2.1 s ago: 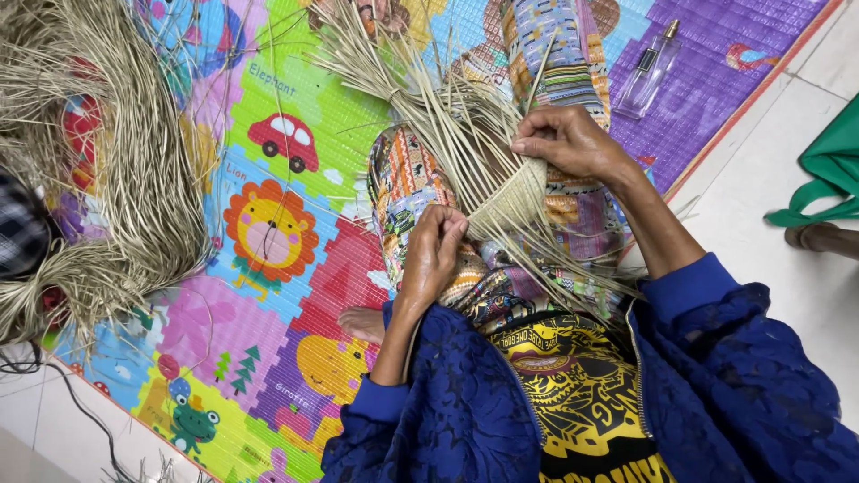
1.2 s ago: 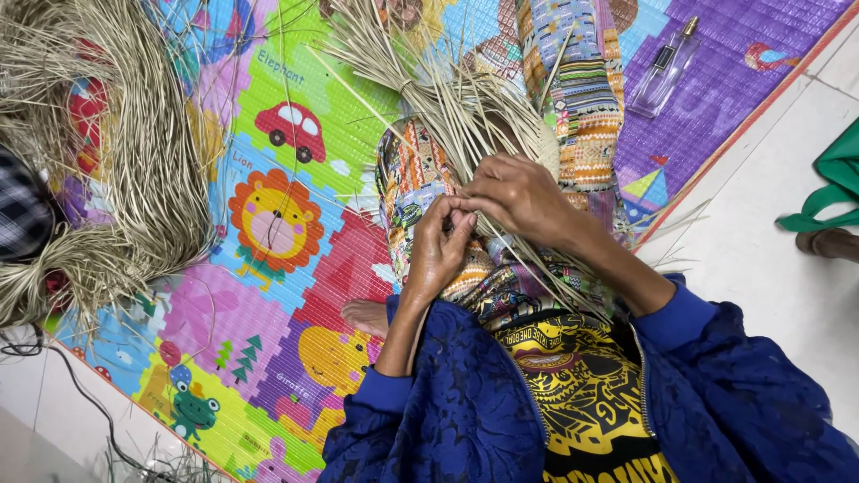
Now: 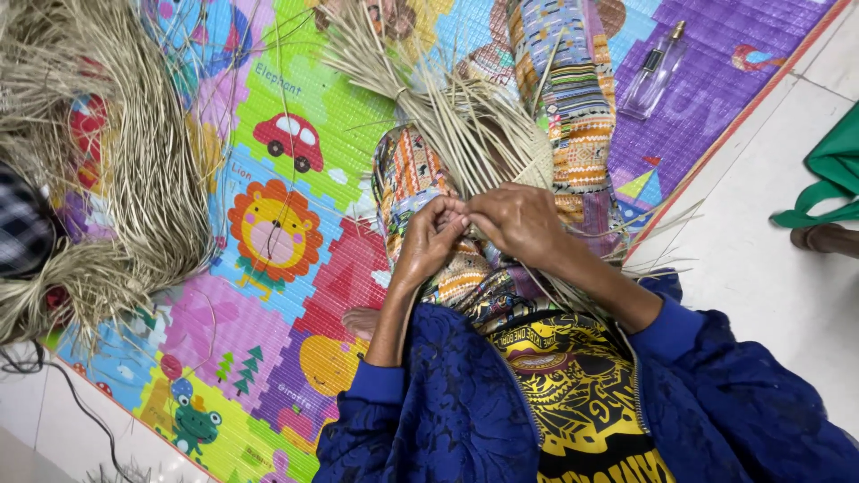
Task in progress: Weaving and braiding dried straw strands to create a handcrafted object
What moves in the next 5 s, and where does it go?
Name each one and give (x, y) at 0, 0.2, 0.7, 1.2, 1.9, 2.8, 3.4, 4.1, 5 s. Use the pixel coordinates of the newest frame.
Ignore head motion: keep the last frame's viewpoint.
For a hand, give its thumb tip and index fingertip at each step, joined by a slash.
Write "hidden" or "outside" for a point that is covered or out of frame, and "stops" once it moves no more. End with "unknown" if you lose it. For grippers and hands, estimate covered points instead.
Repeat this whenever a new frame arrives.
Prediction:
partly woven straw basket with loose strands: (510, 164) (510, 160) (505, 152) (511, 158) (505, 170) (503, 164) (504, 175) (495, 173) (494, 172)
left hand: (468, 221)/(468, 210) (434, 193)/(430, 190) (362, 234)/(363, 233) (380, 226)/(379, 220) (477, 210)/(470, 188) (475, 212)/(476, 200) (480, 207)/(460, 165) (477, 203)/(445, 156) (485, 201)/(475, 186)
right hand: (471, 212)/(471, 207) (470, 212)/(471, 208) (464, 208)/(468, 209) (474, 207)/(473, 208) (498, 217)/(496, 175) (489, 212)/(493, 204) (522, 157)/(523, 146) (482, 206)/(481, 185) (483, 195)/(494, 179)

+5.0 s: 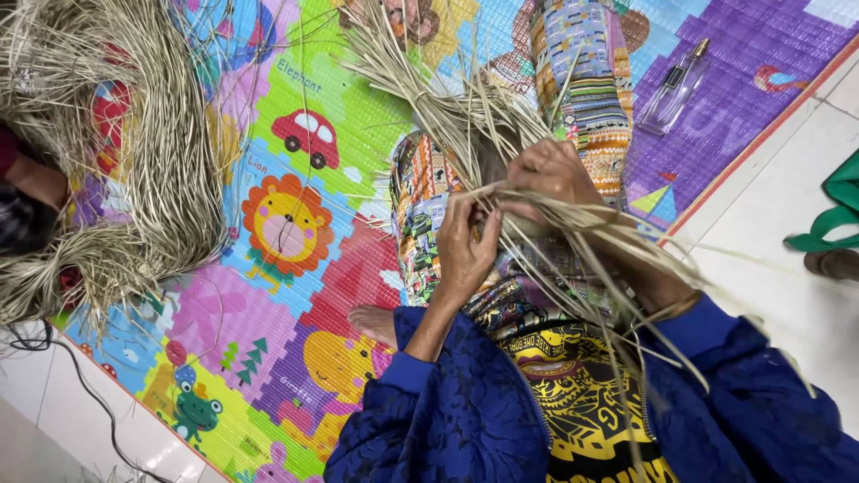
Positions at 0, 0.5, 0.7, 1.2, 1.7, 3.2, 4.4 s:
left hand: (497, 210)/(488, 195) (495, 207)/(488, 187) (499, 206)/(499, 194) (505, 204)/(497, 180) (499, 203)/(501, 200) (509, 194)/(503, 187) (507, 187)/(499, 173)
right hand: (495, 204)/(506, 188) (500, 180)/(505, 178) (513, 217)/(511, 200) (527, 171)/(525, 158) (508, 205)/(502, 179) (515, 193)/(513, 179) (526, 205)/(524, 195)

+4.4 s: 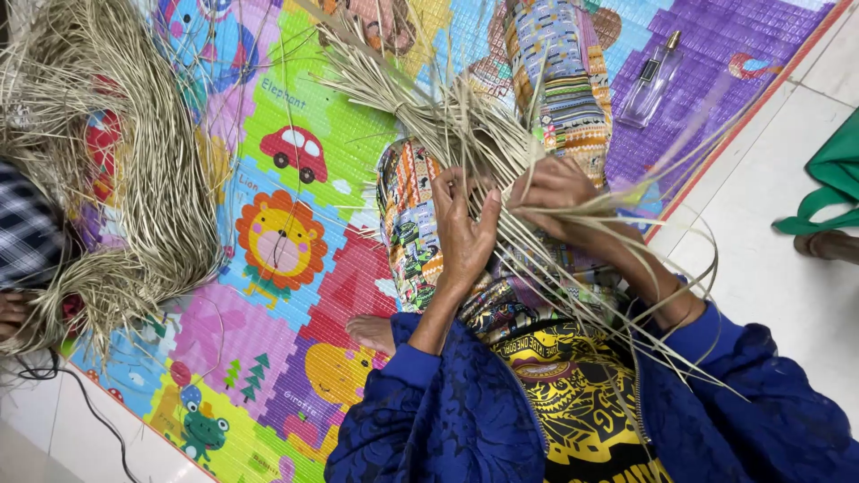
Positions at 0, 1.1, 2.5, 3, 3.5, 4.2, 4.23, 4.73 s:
left hand: (494, 192)/(486, 178) (497, 198)/(487, 142) (502, 198)/(500, 190) (504, 195)/(500, 185) (500, 195)/(492, 177) (507, 194)/(488, 168) stops
right hand: (514, 208)/(512, 199) (511, 195)/(495, 160) (516, 200)/(513, 189) (519, 213)/(516, 202) (516, 198)/(516, 182) stops

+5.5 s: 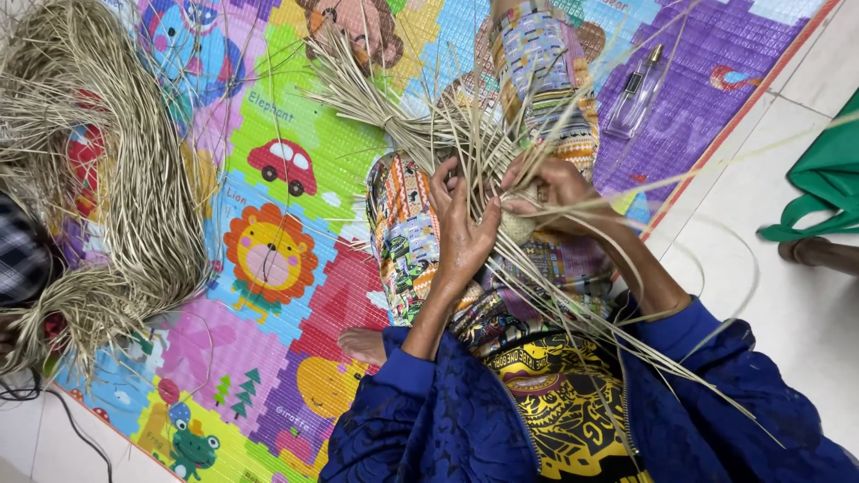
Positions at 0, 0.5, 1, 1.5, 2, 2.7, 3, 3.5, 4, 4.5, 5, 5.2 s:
left hand: (496, 203)/(485, 185) (495, 203)/(482, 180) (497, 202)/(486, 181) (496, 203)/(483, 178) (496, 201)/(483, 182) (499, 200)/(478, 168) (500, 199)/(483, 174) (498, 196)/(487, 185) (502, 200)/(460, 149) (500, 198)/(489, 184) stops
right hand: (511, 206)/(511, 192) (508, 194)/(503, 188) (503, 202)/(498, 191) (509, 198)/(505, 194) (496, 181)/(501, 184) (511, 196)/(511, 187) (504, 186)/(507, 171) (517, 207)/(508, 199) (526, 158)/(526, 134) (518, 196)/(513, 178) (528, 185)/(514, 175) (514, 199)/(514, 173)

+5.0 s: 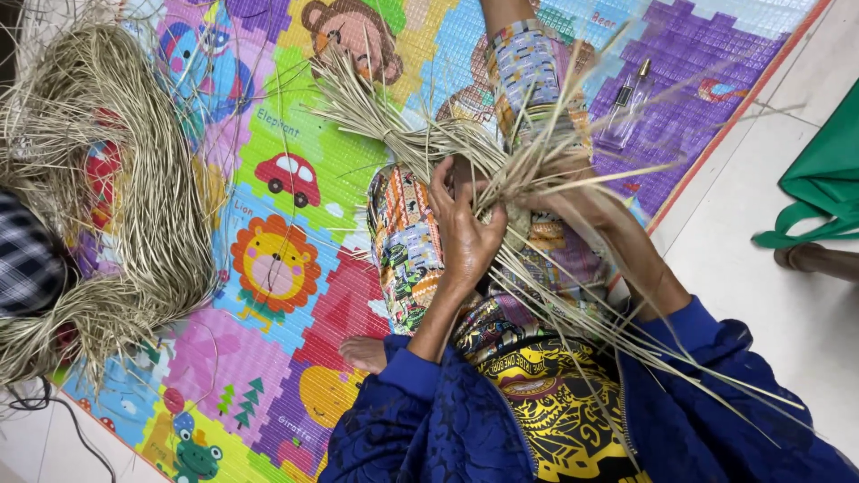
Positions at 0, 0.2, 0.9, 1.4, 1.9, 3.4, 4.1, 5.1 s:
right hand: (527, 194)/(514, 186) (513, 208)/(514, 183) (512, 197)/(513, 183) (519, 211)/(517, 207) (516, 178)/(515, 178) (512, 199)/(501, 180) (518, 206)/(507, 189) (518, 202)/(519, 195)

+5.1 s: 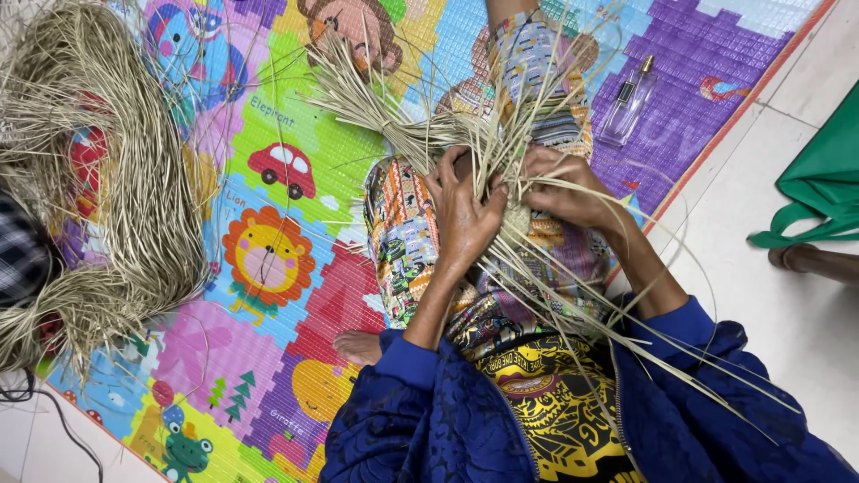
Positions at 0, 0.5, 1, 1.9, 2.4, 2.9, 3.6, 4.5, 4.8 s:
partly woven straw basket with loose strands: (505, 195) (506, 197) (506, 193) (505, 193) (505, 202) (507, 204) (491, 210) stops
left hand: (505, 190)/(496, 182) (506, 194)/(485, 175) (512, 190)/(492, 183) (505, 187)/(495, 181) (505, 185)/(494, 183) (503, 184)/(495, 180) (463, 181)/(458, 177) (471, 178)/(461, 177) (469, 176)/(463, 176)
right hand: (519, 198)/(519, 190) (516, 171)/(517, 171) (524, 176)/(518, 169) (534, 169)/(538, 175) (537, 223)/(539, 216) (721, 162)/(713, 160) (502, 179)/(494, 173) (498, 185)/(493, 179) (499, 223)/(484, 206)

